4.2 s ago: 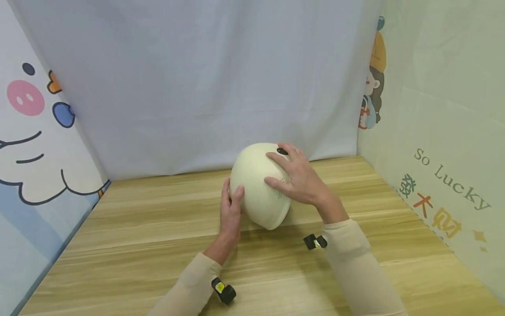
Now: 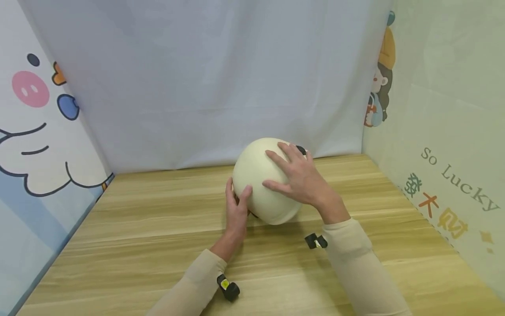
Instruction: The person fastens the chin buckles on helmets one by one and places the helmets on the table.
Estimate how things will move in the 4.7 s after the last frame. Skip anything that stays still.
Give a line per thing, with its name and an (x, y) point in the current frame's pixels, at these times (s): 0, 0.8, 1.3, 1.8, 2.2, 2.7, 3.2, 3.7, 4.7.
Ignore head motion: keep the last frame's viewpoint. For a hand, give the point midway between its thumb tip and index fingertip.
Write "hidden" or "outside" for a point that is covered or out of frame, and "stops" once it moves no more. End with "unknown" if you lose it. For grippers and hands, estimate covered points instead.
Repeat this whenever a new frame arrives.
right hand: (263, 168) (264, 166) (266, 165) (266, 166) (270, 162) (271, 164) (276, 162) (277, 158) (287, 160)

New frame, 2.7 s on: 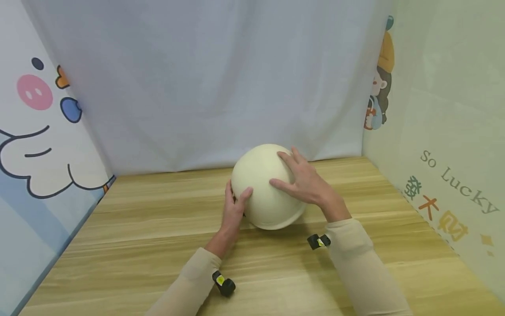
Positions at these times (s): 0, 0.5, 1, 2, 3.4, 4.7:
cream helmet: (268, 186) (269, 188) (270, 187) (270, 188) (270, 193) (269, 198)
right hand: (271, 166) (276, 164) (277, 160) (287, 163) (288, 170) (288, 175)

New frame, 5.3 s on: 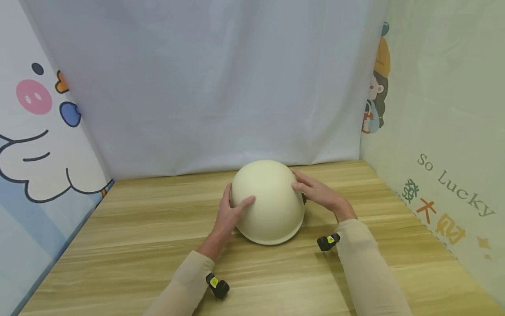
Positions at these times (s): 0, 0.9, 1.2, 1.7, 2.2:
right hand: (286, 175) (280, 176) (275, 179) stops

